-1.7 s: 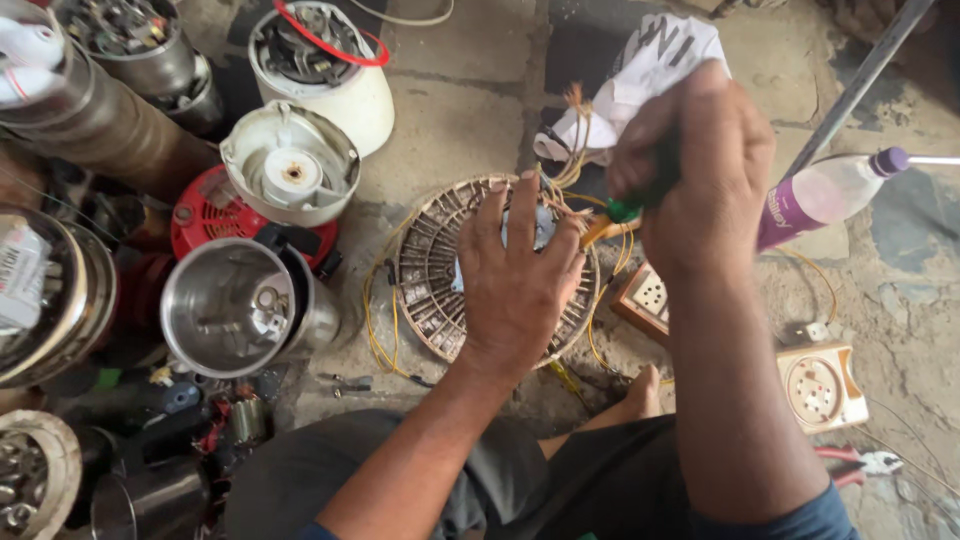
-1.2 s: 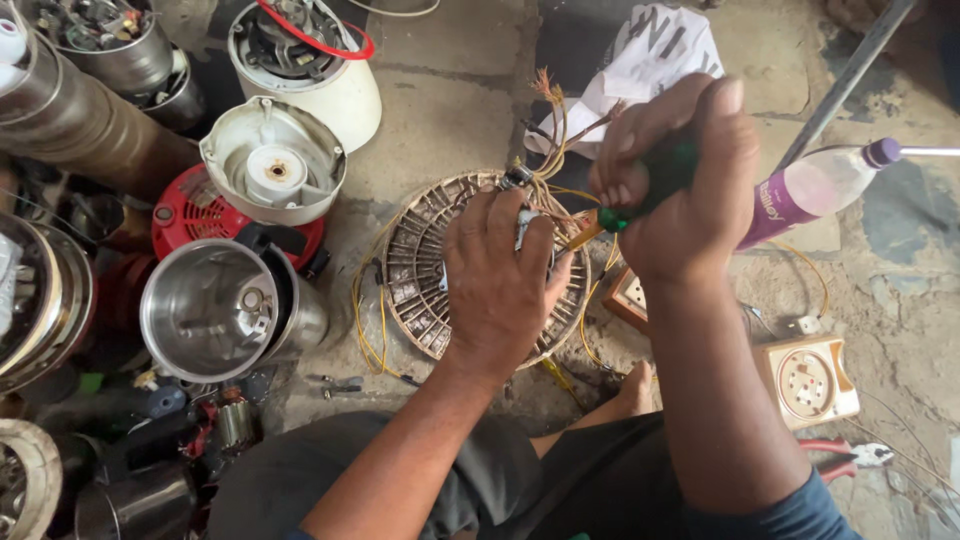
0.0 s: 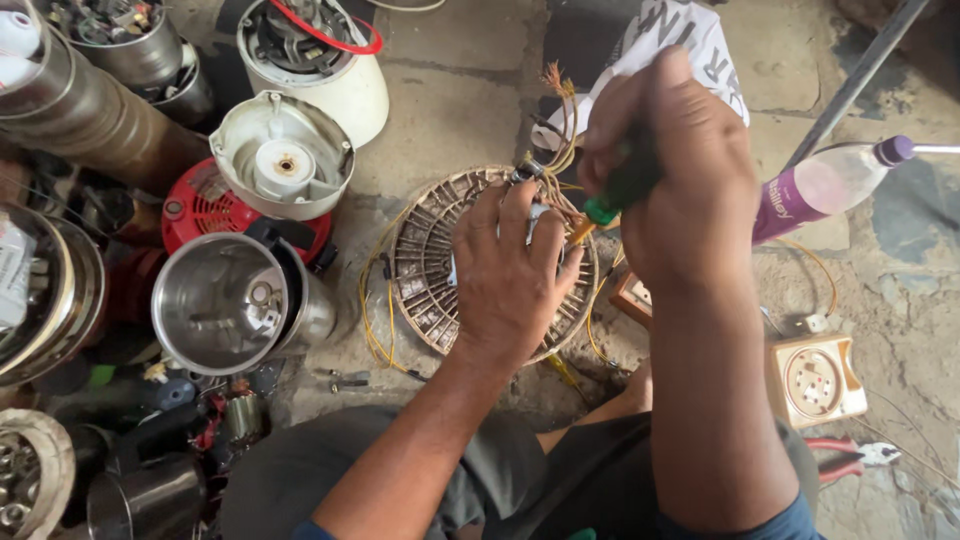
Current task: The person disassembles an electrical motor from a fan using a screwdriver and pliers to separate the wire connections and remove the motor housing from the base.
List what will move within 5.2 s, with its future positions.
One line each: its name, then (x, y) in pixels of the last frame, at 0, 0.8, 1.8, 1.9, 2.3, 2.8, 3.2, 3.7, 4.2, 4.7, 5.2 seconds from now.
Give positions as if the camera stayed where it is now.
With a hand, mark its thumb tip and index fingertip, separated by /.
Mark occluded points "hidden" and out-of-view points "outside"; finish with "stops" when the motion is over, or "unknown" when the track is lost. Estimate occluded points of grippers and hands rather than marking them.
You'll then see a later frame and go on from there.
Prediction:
green-handled screwdriver: (603, 208) (608, 220) (603, 196) (609, 209) (611, 210) (630, 261) (620, 273) (607, 264) stops
left hand: (576, 249)/(551, 217) (576, 252)/(550, 218) (578, 254)/(546, 214) (576, 253)/(545, 215) (575, 254)/(545, 216) (553, 251)/(546, 215) (551, 252)/(552, 214) (547, 249)/(548, 212) (549, 249)/(548, 213) (545, 249)/(547, 211) (542, 255)/(545, 215)
right hand: (694, 90)/(600, 158) (707, 84)/(621, 183) (703, 132)/(637, 143) (740, 118)/(634, 144) (750, 118)/(652, 158) (581, 267)/(587, 245) (574, 270)/(581, 236) (573, 258)/(576, 244) (564, 258)/(571, 252) stops

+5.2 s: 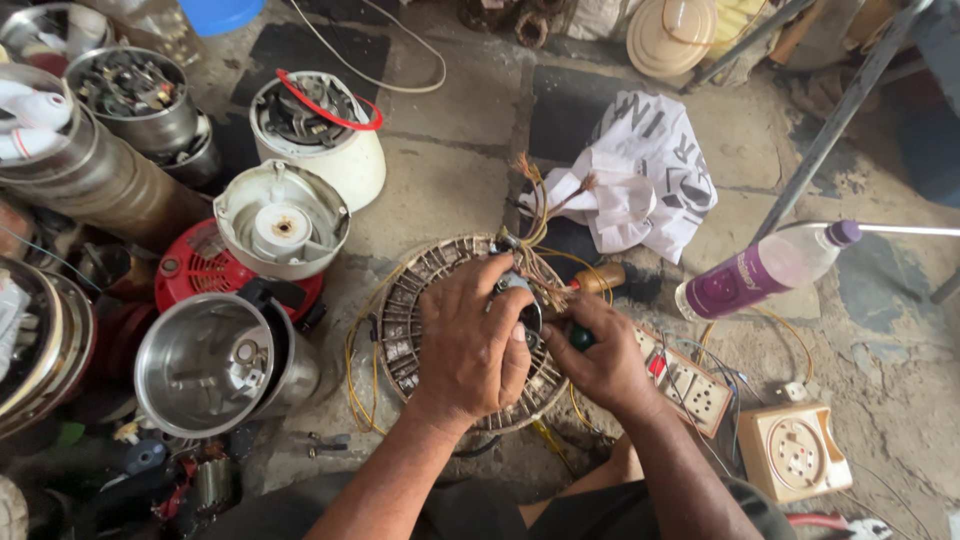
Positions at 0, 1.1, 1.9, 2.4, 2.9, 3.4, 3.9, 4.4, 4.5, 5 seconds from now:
green-handled screwdriver: (579, 336) (574, 335) (617, 488) (613, 445) (463, 234) (447, 255) (441, 266) (444, 277) (446, 274) (443, 264)
motor stator with bracket and wires: (516, 294) (514, 295) (508, 305) (508, 305) (508, 305) (503, 315) stops
metal motor housing with rotor: (511, 312) (512, 314) (484, 335) (484, 335) (484, 335) (478, 344) (480, 342) (497, 328) (496, 332) (494, 336)
left hand: (521, 327)/(525, 289) (522, 328)/(524, 293) (582, 500)/(581, 469) (366, 353)/(369, 351) (379, 327)/(382, 318) (431, 312)/(442, 273) (432, 308)/(442, 278) (536, 350)/(458, 261) stops
right hand: (544, 332)/(550, 320) (544, 329)/(550, 324) (586, 449)/(595, 409) (736, 332)/(723, 325) (459, 136)/(461, 101) (444, 162)/(437, 129) (457, 188)/(432, 169) (455, 148)/(460, 208) (464, 142)/(467, 201) (460, 135)/(480, 210)

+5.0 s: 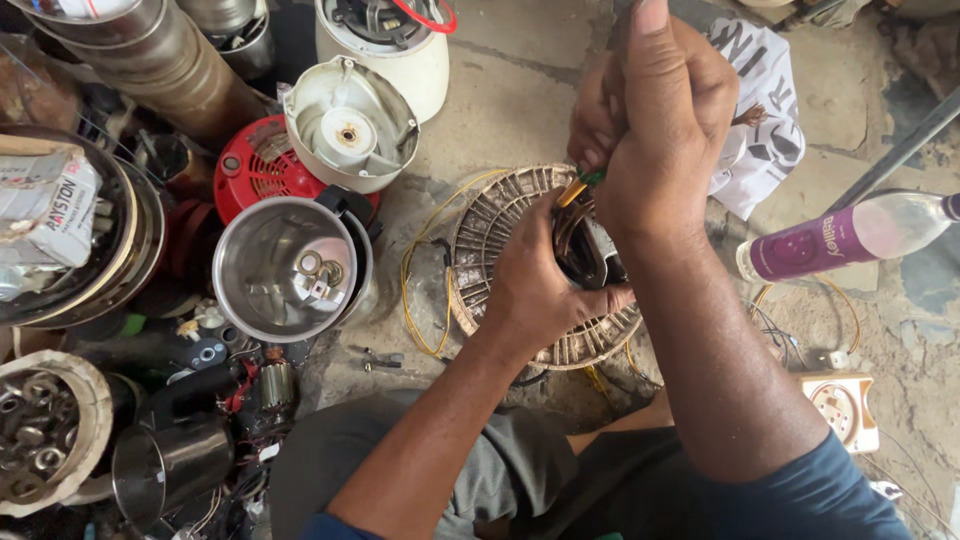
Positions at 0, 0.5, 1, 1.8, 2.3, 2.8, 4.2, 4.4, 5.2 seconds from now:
green-handled screwdriver: (590, 177) (594, 153) (592, 190) (602, 188) (603, 203) (612, 188) (624, 212) (617, 202) (937, 196)
motor stator with bracket and wires: (590, 249) (584, 244) (609, 241) (615, 242) (615, 246) (617, 248) (616, 246) (614, 246) (623, 258)
metal motor housing with rotor: (573, 273) (565, 266) (569, 264) (571, 282) (570, 282) (572, 284) (569, 283) (567, 283) (575, 292)
left hand: (638, 297)/(566, 185) (633, 297)/(562, 184) (634, 315)/(568, 187) (538, 228)/(554, 205) (536, 228)/(554, 205) (543, 226)/(553, 205) (537, 224)/(550, 206) (538, 224)/(550, 205) (563, 230)/(550, 217)
right hand: (662, 8)/(640, 117) (671, 13)/(587, 66) (582, 171)/(566, 123) (613, 154)/(611, 131) (598, 201)/(572, 139) (619, 163)/(616, 138) (592, 186)/(559, 125) (619, 180)/(595, 126) outside

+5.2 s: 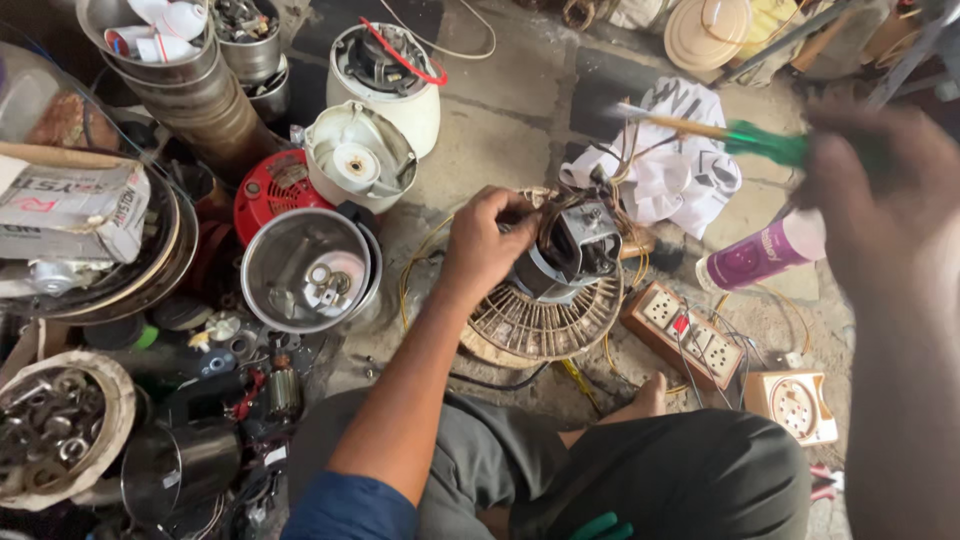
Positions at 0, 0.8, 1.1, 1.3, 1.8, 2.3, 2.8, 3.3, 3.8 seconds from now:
green-handled screwdriver: (747, 139) (623, 359) (603, 356) (601, 359) (602, 369) (621, 397) (546, 409) stops
motor stator with bracket and wires: (582, 235) (582, 235) (582, 235) (582, 222) (554, 176) (551, 172) (609, 229) (532, 204) (497, 189)
metal motor housing with rotor: (547, 274) (547, 274) (547, 274) (550, 262) (561, 242) (565, 241) (606, 304) (578, 327) (634, 336)
left hand: (537, 217)/(527, 208) (427, 293)/(422, 299) (501, 286)/(481, 237) (567, 279)/(528, 196) (559, 231)/(540, 181) (531, 226)/(549, 194) (612, 290)/(590, 204) (528, 221)/(515, 186) (480, 187)/(481, 182)
right hand: (822, 143)/(821, 117) (623, 366)/(618, 344) (598, 373)/(606, 346) (591, 375)/(605, 350) (594, 382)/(597, 369) (609, 402)/(639, 360) (619, 318)/(600, 293) (601, 354)/(586, 338) (659, 373)/(650, 332)

